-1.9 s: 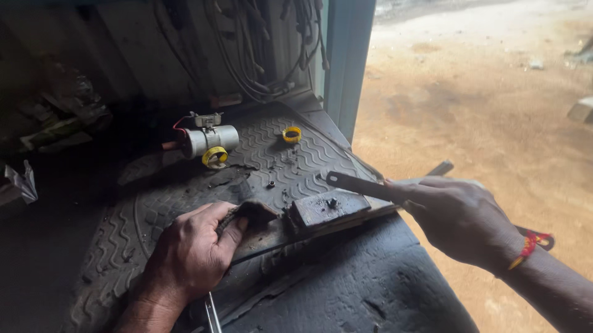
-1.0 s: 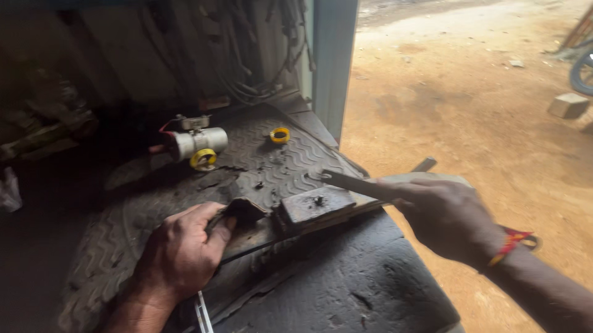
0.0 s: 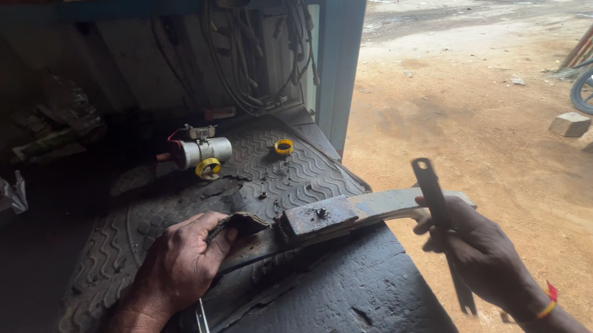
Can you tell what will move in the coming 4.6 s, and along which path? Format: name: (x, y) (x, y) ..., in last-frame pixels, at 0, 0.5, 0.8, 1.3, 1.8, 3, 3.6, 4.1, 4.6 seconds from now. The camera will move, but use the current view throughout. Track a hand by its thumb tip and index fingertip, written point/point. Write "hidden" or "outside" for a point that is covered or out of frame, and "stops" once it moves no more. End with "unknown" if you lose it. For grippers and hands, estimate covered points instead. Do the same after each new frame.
hacksaw blade: (445, 236) (413, 244) (406, 241) (409, 241) (408, 248) (408, 251) (417, 256) (414, 258) (403, 254)
dirty brown rag: (241, 223) (231, 194) (351, 198) (347, 211) (309, 194) (314, 239) (350, 239) (271, 254) (330, 234)
left hand: (236, 227)/(234, 221) (225, 197)/(235, 190) (360, 197)/(369, 200) (343, 205)/(349, 204) (307, 205)/(296, 214) (305, 248)/(318, 235) (344, 220)/(351, 205) (245, 249)/(252, 239) (311, 232)/(334, 212)
right hand: (435, 226)/(416, 203) (401, 247)/(395, 225) (396, 247)/(394, 230) (399, 244)/(393, 226) (397, 248)/(391, 230) (395, 248)/(391, 233) (402, 248)/(399, 236) (402, 255)/(396, 240) (396, 258)/(390, 238)

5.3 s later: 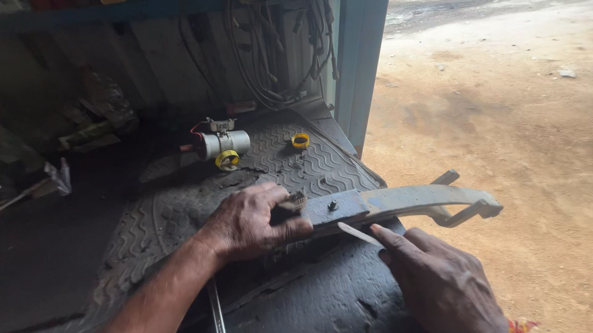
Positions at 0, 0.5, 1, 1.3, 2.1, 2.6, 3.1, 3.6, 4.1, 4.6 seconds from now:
hacksaw blade: (403, 254) (394, 245) (397, 238) (398, 237) (403, 233) (400, 250) (406, 250) (438, 253) (426, 244) (437, 244)
dirty brown rag: (289, 206) (278, 190) (283, 189) (285, 189) (281, 188) (280, 187) (282, 187) (270, 177) stops
left hand: (308, 220)/(292, 204) (287, 200)/(276, 205) (289, 199)/(278, 199) (290, 201)/(275, 209) (287, 199)/(277, 201) (285, 198)/(276, 197) (284, 196)/(275, 196) (271, 184)/(272, 191) (274, 185)/(272, 195) (278, 189)/(273, 193)
right hand: (385, 263)/(374, 229) (393, 247)/(380, 226) (397, 233)/(383, 226) (389, 231)/(370, 215) (385, 227)/(369, 213) (385, 241)/(360, 212) (380, 229)/(364, 212) (401, 253)/(402, 242) (378, 233)/(372, 215) (357, 224)/(357, 220)

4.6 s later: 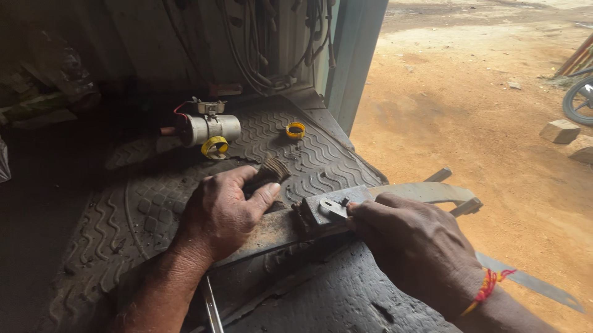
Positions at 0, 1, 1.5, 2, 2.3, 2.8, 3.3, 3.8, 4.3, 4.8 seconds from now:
hacksaw blade: (445, 248) (435, 244) (445, 241) (461, 252) (462, 248) (443, 259) (416, 300) (346, 259) stops
dirty brown rag: (269, 175) (267, 177) (268, 173) (266, 180) (265, 177) (263, 173) (253, 180) (245, 175) (244, 173) (247, 169)
steel ring spanner: (212, 308) (212, 308) (212, 308) (212, 308) (212, 308) (212, 308) (212, 308) (215, 323) outside (484, 159)
left hand: (276, 186)/(266, 191) (273, 188)/(267, 194) (275, 184)/(267, 189) (277, 184)/(265, 185) (273, 185)/(267, 189) (264, 181)/(260, 188) (258, 173)/(261, 180) (247, 170)/(254, 178) (244, 170)/(254, 171) (248, 169)/(257, 173)
right hand: (360, 226)/(358, 221) (363, 225)/(367, 225) (372, 223)/(375, 226) (363, 223)/(369, 228) (361, 218)/(369, 225) (351, 233)/(363, 239) (338, 272)/(347, 260) outside/(214, 330) (297, 326)/(304, 327) (427, 171)/(415, 170)

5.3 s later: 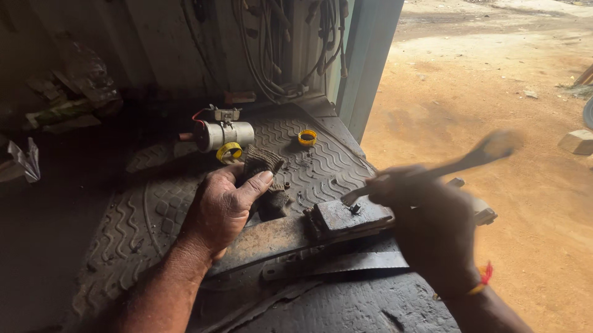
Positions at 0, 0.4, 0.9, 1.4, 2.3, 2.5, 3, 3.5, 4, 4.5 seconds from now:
dirty brown rag: (266, 174) (268, 174) (263, 172) (271, 165) (275, 165) stops
steel ring spanner: (431, 173) (482, 172) (444, 182) (443, 178) (460, 206) (451, 194) (459, 187) (460, 188) (458, 186) (456, 181)
left hand: (270, 175)/(275, 181) (268, 177)/(275, 180) (268, 167)/(270, 175) (279, 159)/(272, 164) (282, 168)/(275, 172) (284, 168)/(275, 172) (286, 168)/(278, 170) (285, 169)/(277, 170) (284, 170)/(276, 174) (284, 171)/(274, 176)
right hand: (384, 177)/(375, 179) (426, 176)/(407, 178) (401, 187)/(392, 179) (401, 198)/(385, 195) (401, 195)/(386, 190) (397, 194)/(383, 185) (403, 190)/(395, 185) (417, 202)/(407, 193) (426, 199)/(411, 201) (426, 181)/(410, 187)

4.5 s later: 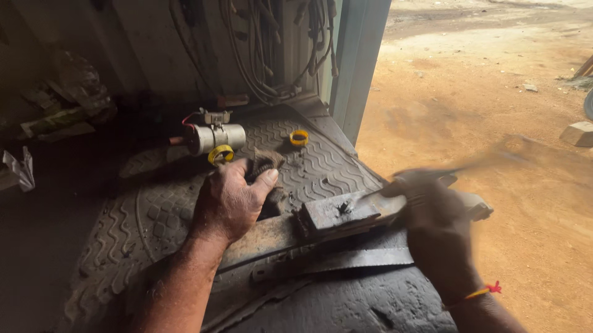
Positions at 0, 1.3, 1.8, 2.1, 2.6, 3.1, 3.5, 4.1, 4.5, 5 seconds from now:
hacksaw blade: (348, 260) (348, 260) (348, 260) (348, 260) (348, 260) (348, 260) (377, 261) (464, 253) (449, 243) (451, 235)
dirty brown rag: (266, 169) (269, 171) (269, 170) (257, 169) (169, 129) (271, 172) (269, 175) (266, 179) stops
steel ring spanner: (440, 176) (454, 181) (463, 182) (462, 160) (284, 170) hidden hidden hidden hidden hidden
left hand: (274, 171)/(265, 176) (277, 173)/(269, 175) (276, 174)/(268, 176) (257, 157)/(259, 164) (178, 132)/(175, 130) (284, 166)/(265, 175) (312, 215)/(329, 200) (335, 234)/(335, 210) stops
right hand: (413, 177)/(399, 184) (401, 183)/(392, 182) (403, 179)/(395, 184) (395, 177)/(378, 178) (270, 172)/(277, 173) (355, 258)/(348, 244) (369, 280)/(364, 266) (471, 267)/(455, 244) (453, 263)/(436, 236) (446, 250)/(436, 233)

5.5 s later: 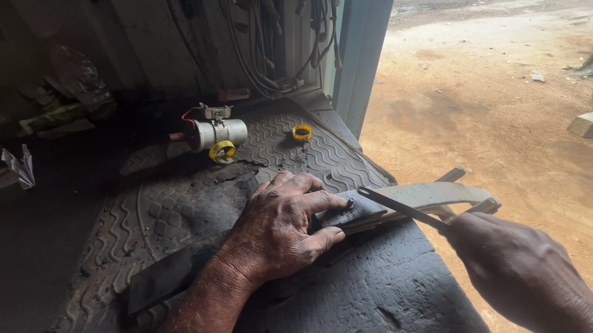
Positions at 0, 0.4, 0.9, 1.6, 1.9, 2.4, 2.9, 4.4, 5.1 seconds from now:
hacksaw blade: (459, 235) (432, 247) (409, 241) (388, 219) (413, 258) (438, 254) (443, 256) (462, 251) (473, 251)
left hand: (341, 240)/(343, 201) (339, 237)/(341, 201) (339, 235)/(338, 204) (340, 234)/(341, 206) (339, 234)/(341, 206) (338, 235)/(327, 189) (339, 235)/(325, 190) stops
right hand: (462, 235)/(462, 246) (417, 247)/(401, 218) (405, 260)/(386, 216) (384, 231)/(370, 198) (396, 264)/(381, 228) (418, 255)/(406, 224) (427, 265)/(407, 234) (405, 244)/(384, 210) (401, 237)/(389, 215)

